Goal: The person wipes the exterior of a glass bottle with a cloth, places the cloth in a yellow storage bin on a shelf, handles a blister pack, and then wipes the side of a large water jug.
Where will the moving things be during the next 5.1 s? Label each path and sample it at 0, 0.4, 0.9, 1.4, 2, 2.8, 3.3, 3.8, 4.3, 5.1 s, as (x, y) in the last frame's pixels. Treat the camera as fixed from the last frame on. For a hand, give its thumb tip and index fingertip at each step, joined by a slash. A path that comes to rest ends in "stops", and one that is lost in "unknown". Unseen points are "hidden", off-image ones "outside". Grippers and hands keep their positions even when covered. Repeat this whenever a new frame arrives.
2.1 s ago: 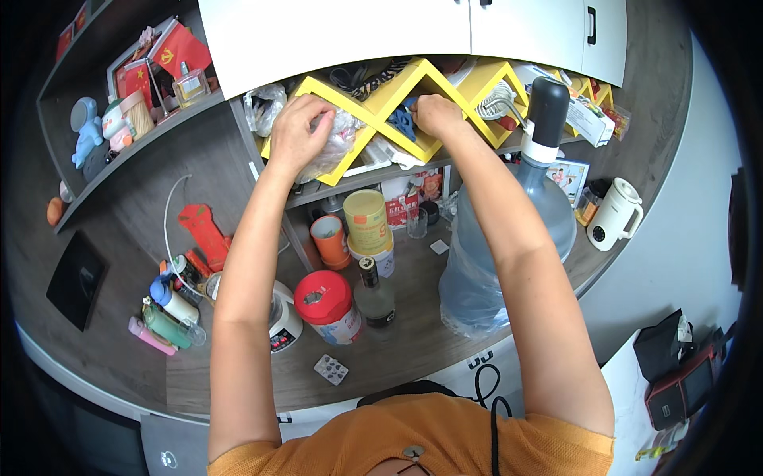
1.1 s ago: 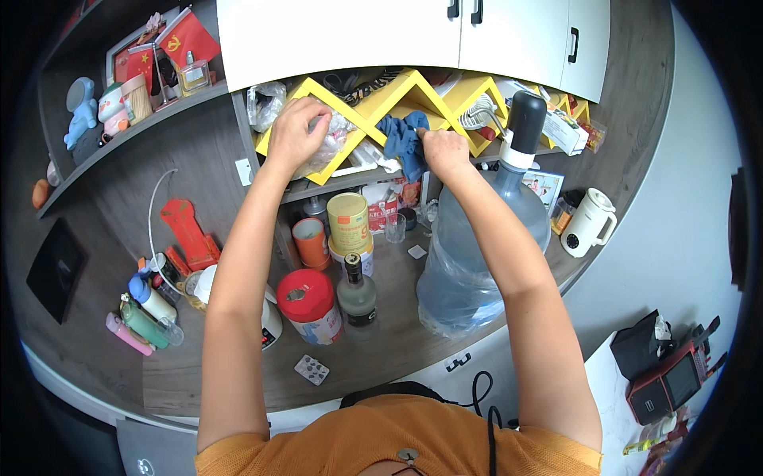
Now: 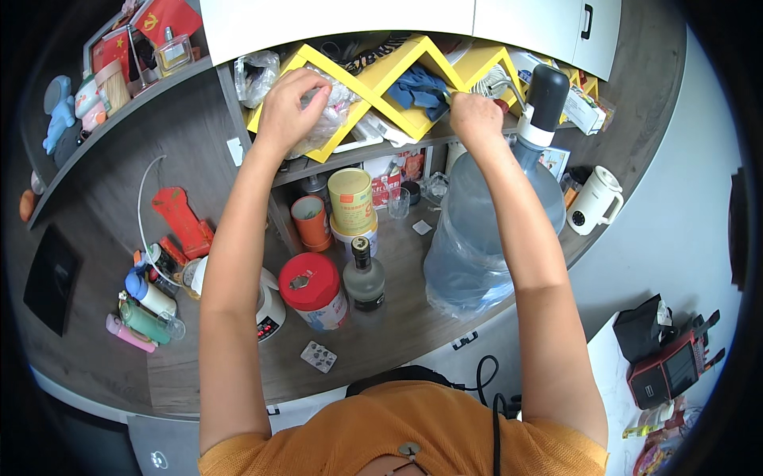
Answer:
blue cloth: (417, 89) (399, 88) (392, 92) (405, 94) (395, 93) (400, 96) (393, 93) (402, 90) (408, 94) (389, 97)
knife with pale green handle: (447, 98) (447, 99) (446, 100) (445, 102) (405, 97) hidden hidden (436, 84) (447, 99) (435, 115)
right hand: (460, 106)/(462, 109) (423, 97)/(422, 96) (406, 105)/(406, 104) (463, 105)/(462, 110) (416, 105)/(413, 106) (429, 110)/(434, 113) (411, 110)/(401, 97) (441, 87)/(432, 89) (451, 101)/(443, 104) (406, 96)/(404, 95)

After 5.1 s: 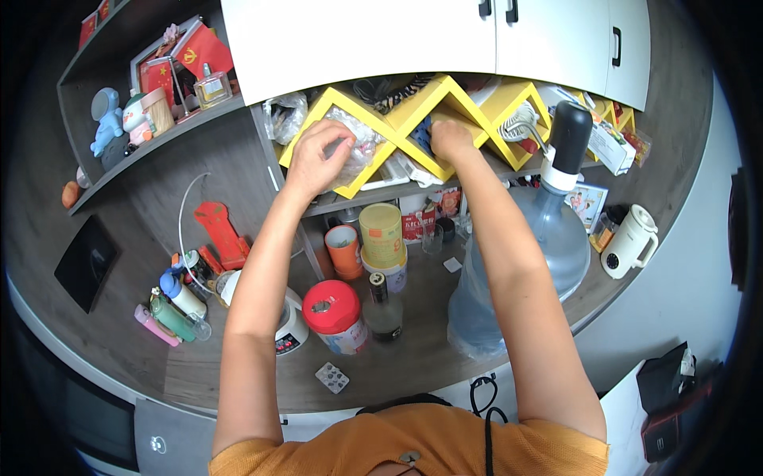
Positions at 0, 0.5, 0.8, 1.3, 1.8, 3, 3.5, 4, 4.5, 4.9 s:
blue cloth: (422, 134) (428, 148) (433, 156) (464, 194) (438, 335) (418, 334) stops
knife with pale green handle: (457, 157) (446, 170) (459, 181) (491, 226) (460, 333) (439, 325) stops
frosted glass bottle with black cap: (383, 312) (383, 312) (383, 312) (383, 312) (383, 312) (383, 312) (383, 312) (388, 315) (411, 342) (424, 348)
left hand: (348, 143)/(349, 137) (379, 156)/(382, 137) (411, 169)/(418, 138) (442, 197)/(454, 167) (431, 346)/(439, 325) (381, 370)/(384, 359) (379, 359)/(379, 349) (372, 341)/(396, 352) (384, 326)/(413, 326) (399, 322)/(423, 320)
right hand: (438, 134)/(436, 132) (447, 179)/(447, 161) (460, 189)/(461, 168) (499, 237)/(499, 208) (470, 340)/(468, 329) (445, 339)/(445, 320) (391, 297)/(391, 269) (393, 304)/(398, 284) (432, 357)/(425, 344) (449, 380)/(445, 364)

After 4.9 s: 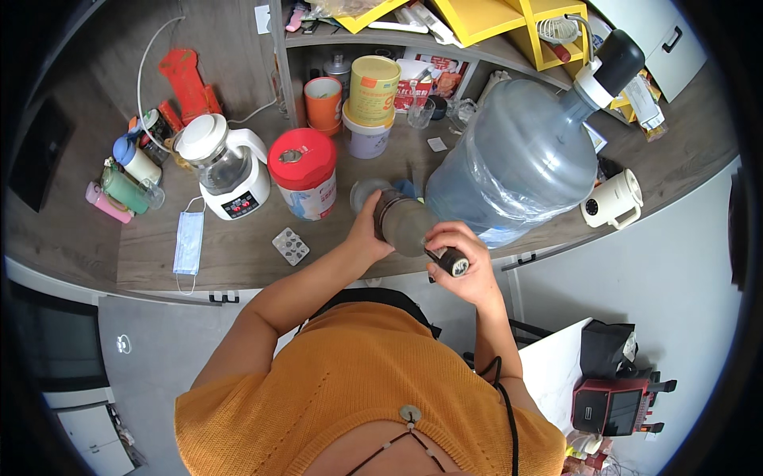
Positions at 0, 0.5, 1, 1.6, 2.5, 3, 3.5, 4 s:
frosted glass bottle with black cap: (403, 223) (400, 188) (436, 155) (520, 88) (515, 58) (507, 44) (501, 36) (488, 21)
left hand: (376, 189)/(402, 193) (384, 161)/(382, 156) (408, 130)/(415, 115) (481, 62)/(454, 29) (474, 39)/(464, 19) (468, 26)/(458, 12) (463, 22)/(454, 10) (460, 20)/(454, 7)
right hand: (431, 266)/(432, 245) (462, 257)/(457, 223) (469, 251)/(489, 193) (562, 185)/(545, 144) (559, 122)/(544, 104) (548, 90)/(538, 82) (530, 62)/(524, 57) (507, 35)/(505, 35)

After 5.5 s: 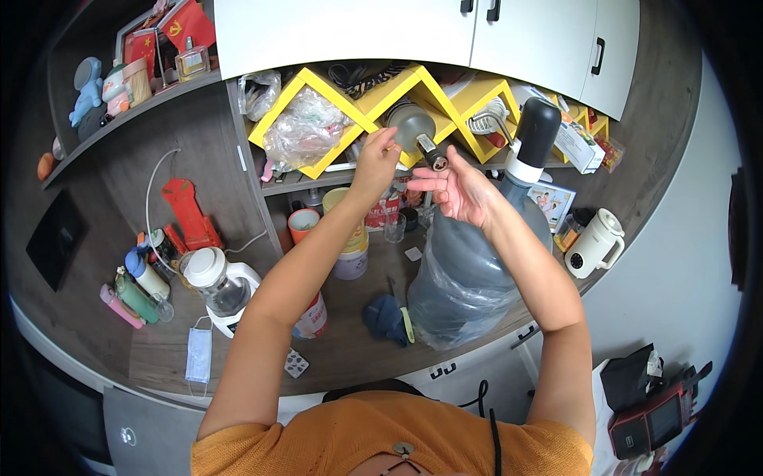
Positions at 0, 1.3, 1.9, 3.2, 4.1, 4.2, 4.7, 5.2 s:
blue cloth: (384, 319) (384, 319) (384, 319) (386, 312) (393, 348) (400, 351) (385, 338) (376, 335)
knife with pale green handle: (404, 311) (404, 311) (404, 311) (402, 296) (425, 346) (432, 349) (407, 327) (399, 323)
silver pill blister pack: (296, 363) (296, 363) (296, 363) (282, 353) (294, 361) (294, 361) (296, 360) (299, 352)
left hand: (399, 147)/(397, 130) (391, 147)/(388, 131) (375, 195)/(373, 176) (304, 359)/(306, 350) (292, 365)/(286, 353) (294, 365)/(279, 348) (299, 366)/(280, 357) (281, 352)/(281, 353)
right hand: (448, 149)/(418, 173) (406, 138)/(422, 159) (421, 166)/(434, 160) (390, 321)/(416, 302) (407, 353)/(415, 358) (411, 354)/(420, 359) (394, 341)/(398, 336) (384, 331)/(388, 330)

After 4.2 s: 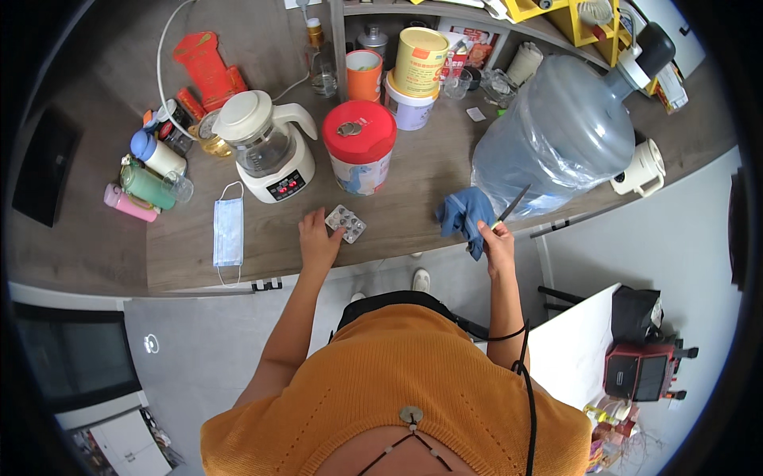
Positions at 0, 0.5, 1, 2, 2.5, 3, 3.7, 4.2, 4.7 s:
blue cloth: (465, 215) (445, 199) (431, 196) (436, 200) (434, 203) (434, 205) (437, 198) (477, 185) (511, 106)
knife with pale green handle: (502, 218) (472, 190) (457, 186) (464, 192) (462, 194) (462, 197) (477, 173) (534, 184) (606, 195)
silver pill blister pack: (346, 224) (344, 223) (356, 212) (469, 10) outside outside stops
left hand: (342, 229)/(325, 210) (345, 230)/(324, 220) (333, 213)/(332, 214) (461, 32)/(458, 35) outside/(461, 5) (436, 20)/(437, 23) (414, 194)/(407, 187) (472, 179)/(465, 158) (512, 96)/(502, 78)
right hand: (477, 221)/(484, 227) (457, 204)/(459, 199) (442, 192)/(444, 192) (450, 201)/(455, 202) (449, 203)/(453, 203) (450, 206)/(454, 204) (463, 189)/(462, 188) (517, 186)/(507, 172) (605, 198)/(593, 183)

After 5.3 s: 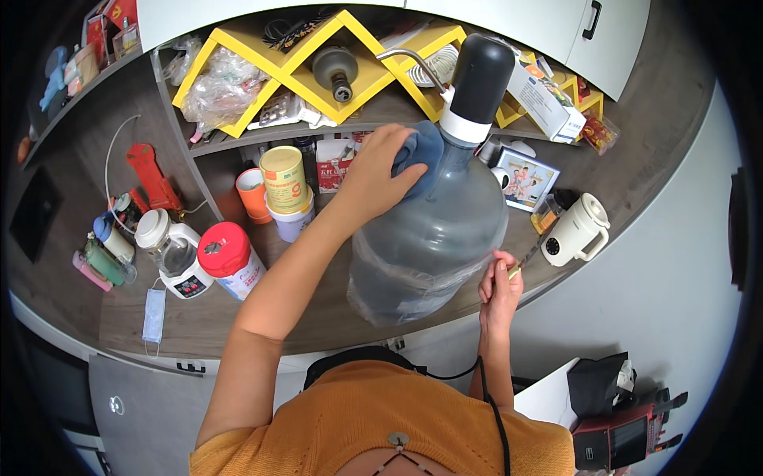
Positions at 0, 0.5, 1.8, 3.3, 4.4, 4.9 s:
blue cloth: (420, 155) (483, 220) (345, 263) (488, 174) hidden hidden
knife with pale green handle: (520, 265) (522, 260) (484, 291) (492, 281) stops
large blue water jug with pump: (429, 232) (429, 232) (429, 232) (429, 232) (420, 219) (379, 232)
left hand: (417, 169)/(414, 135) (466, 254)/(489, 228) (337, 266)/(329, 250) (397, 191)/(399, 175) (346, 228)/(344, 204) (285, 239)/(303, 217)
right hand: (503, 260)/(496, 254) (502, 254)/(496, 256) (482, 296)/(487, 291) (499, 201)/(486, 171) (468, 212)/(459, 202) (441, 227)/(436, 211)

